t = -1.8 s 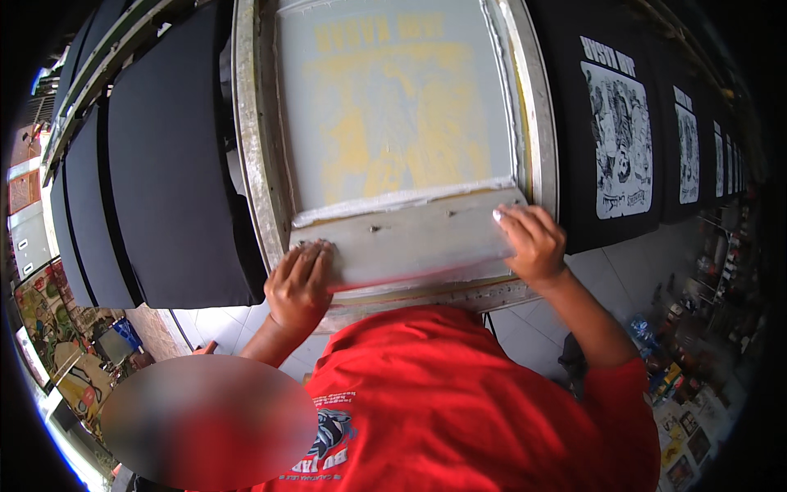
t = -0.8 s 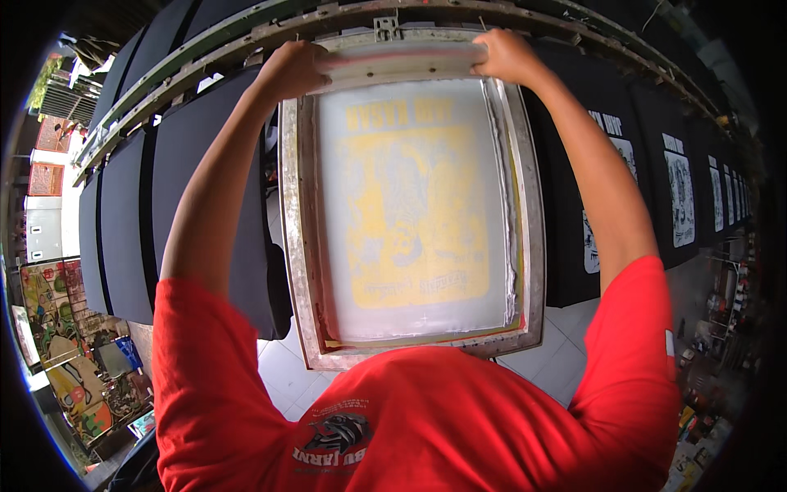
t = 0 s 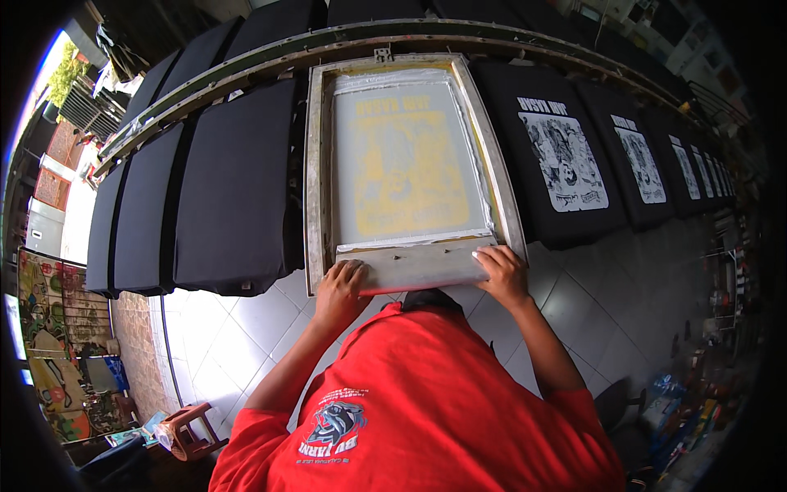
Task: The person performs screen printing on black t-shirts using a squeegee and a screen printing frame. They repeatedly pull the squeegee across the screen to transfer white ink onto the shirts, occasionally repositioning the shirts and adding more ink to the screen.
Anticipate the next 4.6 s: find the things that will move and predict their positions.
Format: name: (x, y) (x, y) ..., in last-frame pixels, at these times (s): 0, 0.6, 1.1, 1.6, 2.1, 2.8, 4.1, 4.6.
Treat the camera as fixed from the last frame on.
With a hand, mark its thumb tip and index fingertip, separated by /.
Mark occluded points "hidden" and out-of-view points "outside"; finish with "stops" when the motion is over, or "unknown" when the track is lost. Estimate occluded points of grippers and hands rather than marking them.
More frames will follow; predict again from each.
metal squeegee with red edge: (418, 267) (419, 267) (398, 275) (242, 303) (239, 291) (243, 288) (226, 297) (235, 294)
screen printing frame: (409, 169) (408, 166) (388, 166) (241, 201) (231, 201) (237, 200) stops
left hand: (367, 289)/(366, 268) (309, 248)/(310, 267) (276, 255)/(285, 267) (168, 280)/(180, 286) (175, 273)/(186, 282) (177, 266)/(186, 274) (165, 275)/(161, 270) (161, 270)/(165, 270)
right hand: (475, 277)/(478, 257) (509, 223)/(516, 226) (507, 224)/(508, 239) (311, 261)/(340, 260) (304, 256)/(334, 258) (321, 249)/(340, 254) (283, 267)/(313, 257) (299, 253)/(322, 255)

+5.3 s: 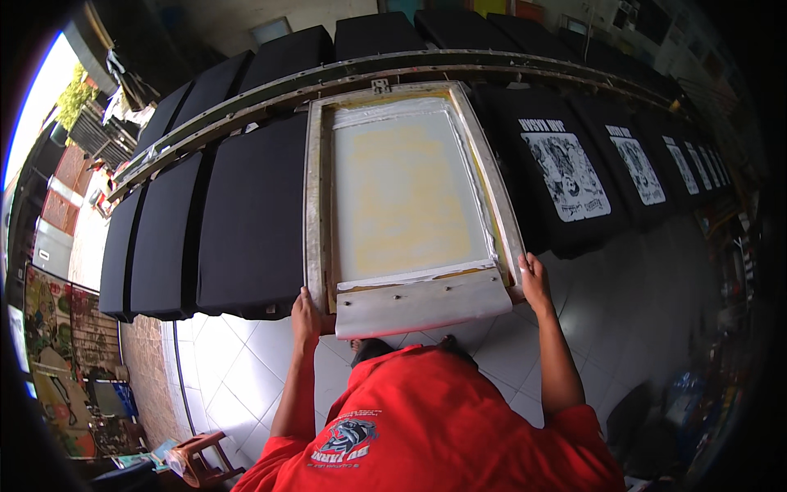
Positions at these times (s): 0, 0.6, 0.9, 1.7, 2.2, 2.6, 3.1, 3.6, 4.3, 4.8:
metal squeegee with red edge: (423, 304) (439, 284) (441, 289) (437, 286) (439, 287) (438, 285) (442, 283) (429, 233) (430, 230) (412, 147)
screen printing frame: (408, 199) (422, 191) stops
left hand: (301, 287)/(315, 292) (321, 273)/(330, 282) (324, 275)/(333, 286) (320, 281)/(328, 277) (321, 282)/(326, 280) (322, 278)/(326, 276) (392, 317)/(389, 285) (369, 247)/(367, 243) (364, 249)/(373, 233) (361, 160)/(365, 149)
right hand: (519, 255)/(521, 259) (531, 235)/(533, 251) (536, 237)/(533, 249) (538, 255)/(541, 247) (541, 252)/(537, 250) (536, 249)/(535, 245) (499, 293)/(497, 269) (491, 234)/(490, 219) (495, 222)/(486, 214) (465, 143)/(459, 133)

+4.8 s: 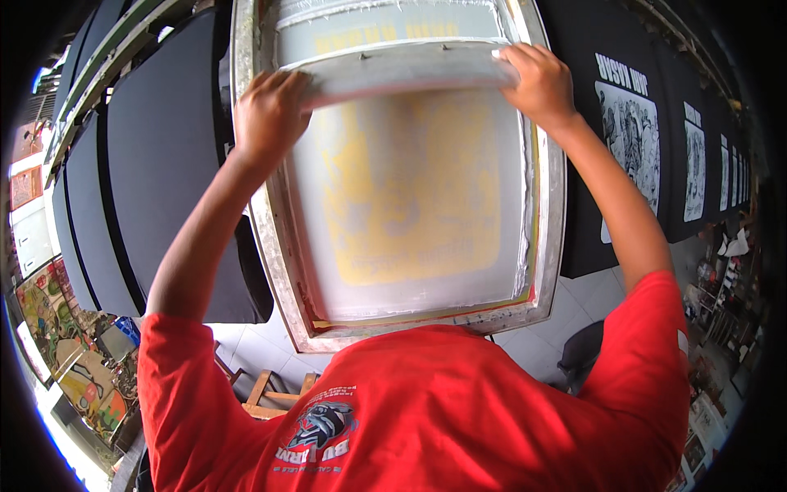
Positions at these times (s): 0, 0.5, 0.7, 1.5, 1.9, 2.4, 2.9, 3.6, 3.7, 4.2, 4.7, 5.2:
metal squeegee with red edge: (403, 73) (425, 72) (447, 408) (423, 201) (400, 21) (441, 296) (427, 396) (431, 373) (419, 388) (229, 360) (190, 360) (179, 358)
screen printing frame: (403, 166) (403, 166) (403, 166) (403, 166) (403, 166) (403, 166) (403, 166) (414, 171) (400, 190) (189, 237) (160, 256) (143, 261)
left hand: (302, 97)/(306, 79) (266, 61)/(265, 38) (307, 285)/(305, 276) (315, 206)/(319, 184) (298, 48)/(296, 30) (287, 178)/(271, 161) (362, 328)/(357, 314) (270, 279)/(282, 290) (262, 287)/(277, 294) (154, 302)/(167, 299) (148, 293)/(160, 294) (150, 289)/(162, 292)
right hand: (507, 76)/(501, 58) (516, 57)/(529, 34) (535, 270)/(539, 257) (521, 178)/(514, 157) (485, 27)/(486, 9) (533, 150)/(547, 138) (488, 310)/(498, 298) (560, 253)/(553, 255) (560, 266)/(551, 266) (325, 319)/(337, 316) (294, 307)/(307, 302) (308, 299)/(320, 292)

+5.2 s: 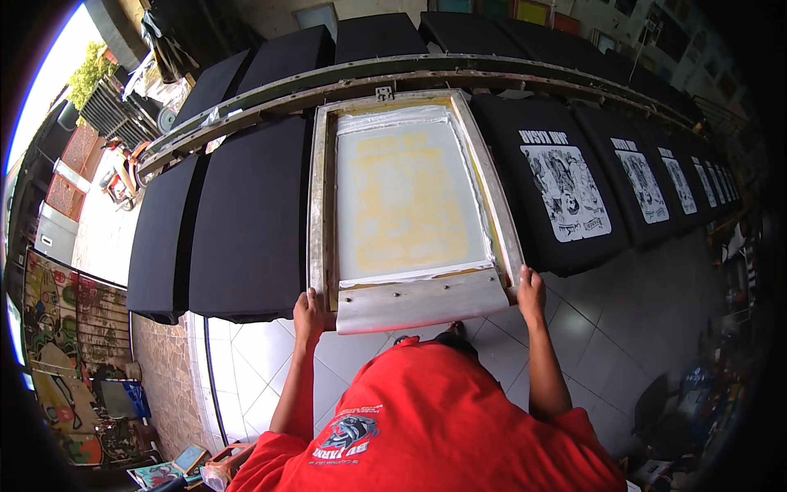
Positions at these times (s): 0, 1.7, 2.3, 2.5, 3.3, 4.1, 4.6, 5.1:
metal squeegee with red edge: (421, 301) (587, 317) hidden hidden hidden hidden hidden hidden
screen printing frame: (409, 203) (600, 239) hidden hidden hidden hidden hidden hidden
left hand: (309, 289)/(315, 303) (657, 255)/(666, 279) (691, 356)/(695, 340) (679, 346)/(684, 337) (663, 287)/(656, 285) (712, 275)/(709, 276) (717, 260)/(713, 257) (733, 271)/(732, 270)
right hand: (524, 266)/(520, 275) (657, 351)/(648, 334) (695, 344)/(687, 329) (688, 374)/(682, 359) (725, 335)/(723, 336) (707, 347)/(704, 351) (727, 322)/(724, 325) (727, 332)/(725, 334)

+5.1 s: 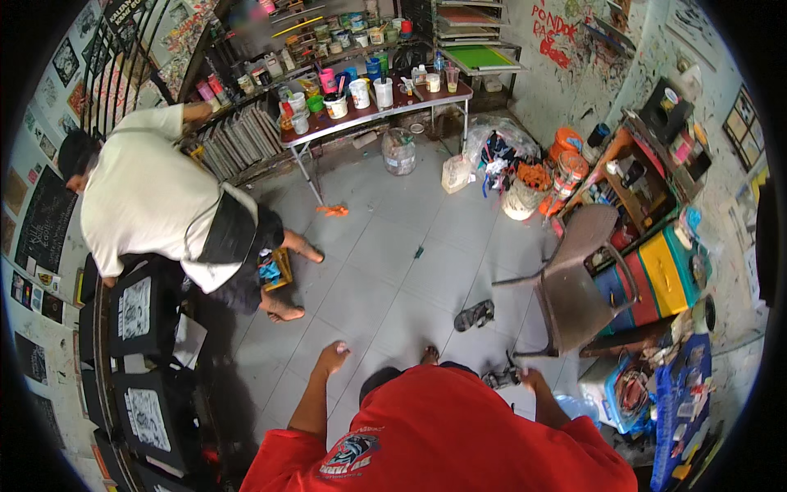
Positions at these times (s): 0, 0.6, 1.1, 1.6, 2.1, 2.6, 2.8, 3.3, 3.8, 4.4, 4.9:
white ink cup: (384, 93) (384, 93) (384, 93) (385, 96) (372, 99) (393, 167) (393, 200) (388, 376) outside hidden hidden
black-handled ink spatula: hidden (385, 84) (385, 84) (385, 84) (372, 47) (411, 46) (405, 73) (316, 271) outside hidden hidden
left hand: (353, 353)/(350, 350) (363, 240)/(348, 236) (394, 125)/(375, 119) (394, 115)/(382, 111) (383, 116)/(363, 121) (392, 200)/(380, 216) (384, 236)/(381, 260) (404, 391)/(417, 432) outside unknown
right hand: (527, 374)/(529, 377) (479, 244)/(483, 246) (494, 178)/(495, 182) (459, 112)/(456, 109) (404, 94)/(389, 87) (399, 89)/(388, 109) (402, 106)/(380, 134) (312, 321)/(309, 332) outside outside unknown

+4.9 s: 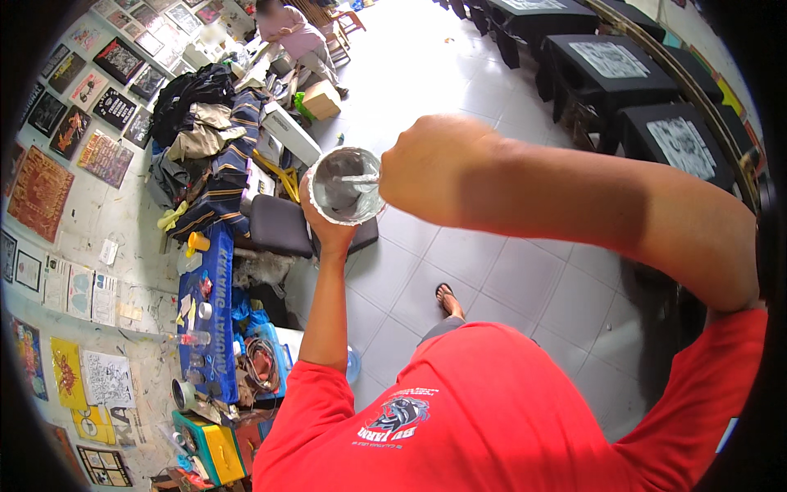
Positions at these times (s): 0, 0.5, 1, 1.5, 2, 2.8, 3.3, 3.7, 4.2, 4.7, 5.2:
white ink cup: (347, 186) (340, 77) (338, 31) (324, 11) outside outside outside outside outside stops
black-handled ink spatula: (369, 182) (330, 33) (354, 10) (334, 5) outside outside outside outside outside outside outside
left hand: (367, 203)/(313, 175) (348, 89)/(321, 68) (343, 43)/(316, 29) (336, 16)/(313, 11) (360, 5)/outside outside outside outside outside stops
right hand: (444, 188)/(437, 191) (365, 32)/(363, 28) (373, 12)/(376, 14) (343, 7)/(343, 12) outside outside outside outside outside outside outside

